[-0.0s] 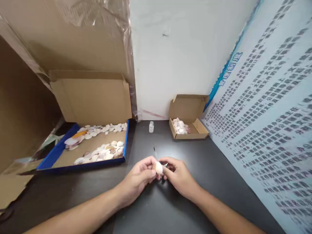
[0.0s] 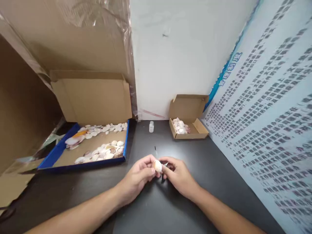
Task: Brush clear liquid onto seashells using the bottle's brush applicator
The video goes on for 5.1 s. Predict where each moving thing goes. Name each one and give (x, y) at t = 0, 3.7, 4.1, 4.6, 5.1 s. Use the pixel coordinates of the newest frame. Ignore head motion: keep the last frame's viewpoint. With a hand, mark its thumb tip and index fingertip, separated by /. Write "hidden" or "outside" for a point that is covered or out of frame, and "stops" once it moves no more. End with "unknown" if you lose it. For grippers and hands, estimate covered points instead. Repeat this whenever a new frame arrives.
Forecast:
small white and orange seashell: (157, 166) (152, 165) (152, 165) (151, 165) (148, 164)
black cap with brush applicator: (158, 159) (153, 171) (153, 171) (152, 171) (152, 158)
left hand: (158, 171)/(158, 171) (152, 169)/(153, 167) (152, 169)/(152, 168) (152, 169)/(152, 168) (147, 170)/(148, 169)

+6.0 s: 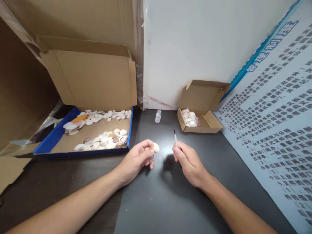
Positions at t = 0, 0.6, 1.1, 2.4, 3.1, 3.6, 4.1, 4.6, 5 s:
black cap with brush applicator: (175, 140) (166, 162) (166, 165) (167, 153) (176, 155) (174, 154) (175, 151) (180, 144) (173, 152)
right hand: (174, 148)/(178, 160) (161, 168)/(170, 177) (159, 171)/(168, 177) (167, 154)/(167, 163) (169, 156)/(167, 155) (172, 157)/(168, 156) (172, 156)/(175, 151) (177, 146)/(177, 141) (171, 158)/(174, 150)

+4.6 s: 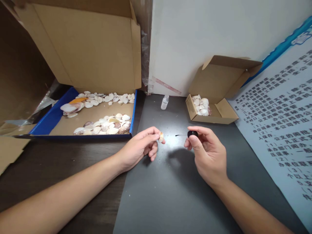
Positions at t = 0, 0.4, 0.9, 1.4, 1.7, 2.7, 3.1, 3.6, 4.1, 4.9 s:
black cap with brush applicator: (191, 135) (183, 142) (176, 151) (180, 142) (175, 146) (176, 149) (177, 145) (177, 144) (177, 146) (179, 143)
right hand: (188, 136)/(187, 130) (180, 149)/(184, 140) (175, 157)/(174, 150) (178, 149)/(177, 142) (176, 153)/(173, 145) (177, 155)/(180, 148) (178, 152)/(180, 146) (179, 149)/(181, 145) stops

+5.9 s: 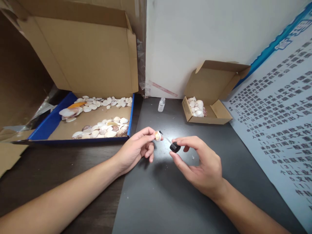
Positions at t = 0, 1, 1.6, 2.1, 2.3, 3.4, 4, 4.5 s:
black cap with brush applicator: (174, 146) (174, 145) (177, 144) (177, 145) (176, 145) (178, 146) (176, 144) (180, 144)
right hand: (173, 153)/(176, 145) (174, 153)/(177, 147) (177, 149)/(179, 145) (177, 150)/(180, 145) (176, 148)/(179, 145) (177, 148)/(181, 145) stops

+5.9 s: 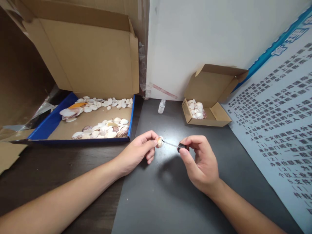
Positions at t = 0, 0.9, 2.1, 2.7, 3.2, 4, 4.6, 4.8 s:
small white and orange seashell: (159, 142) (157, 138) (159, 139) (160, 141) (159, 143) (158, 142) (156, 135) (156, 135)
black cap with brush applicator: (180, 147) (179, 144) (182, 143) (183, 142) (181, 143) (177, 143) (174, 131) (177, 131)
left hand: (161, 140)/(158, 145) (162, 143)/(157, 144) (162, 143)/(158, 145) (162, 142)/(159, 146) (160, 142)/(158, 146) (160, 143)/(157, 146) (157, 134)/(154, 137) (158, 133)/(155, 137)
right hand: (180, 148)/(183, 145) (181, 146)/(184, 144) (180, 147)/(186, 144) (183, 145)/(185, 143) (182, 145)/(186, 144) (179, 143)/(180, 143) (176, 127)/(175, 129) (181, 126)/(176, 129)

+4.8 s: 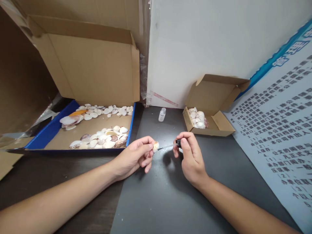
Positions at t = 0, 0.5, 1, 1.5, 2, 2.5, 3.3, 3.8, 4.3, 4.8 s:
small white and orange seashell: (156, 147) (155, 148) (155, 150) (155, 151) (154, 151) (155, 152) stops
black cap with brush applicator: (177, 143) (182, 141) (178, 98) (174, 98) (174, 98) (175, 95) (171, 100) stops
left hand: (158, 145)/(154, 149) (157, 147)/(154, 149) (156, 149)/(153, 152) (156, 151)/(152, 153) (156, 151)/(151, 153) (156, 152)/(151, 153) (156, 154)/(152, 154) stops
right hand: (182, 138)/(177, 141) (189, 135)/(180, 136) (173, 98)/(173, 99) (167, 97)/(168, 100) (167, 96)/(168, 101) (169, 94)/(170, 99) (165, 98)/(166, 104) (166, 101)/(166, 107) stops

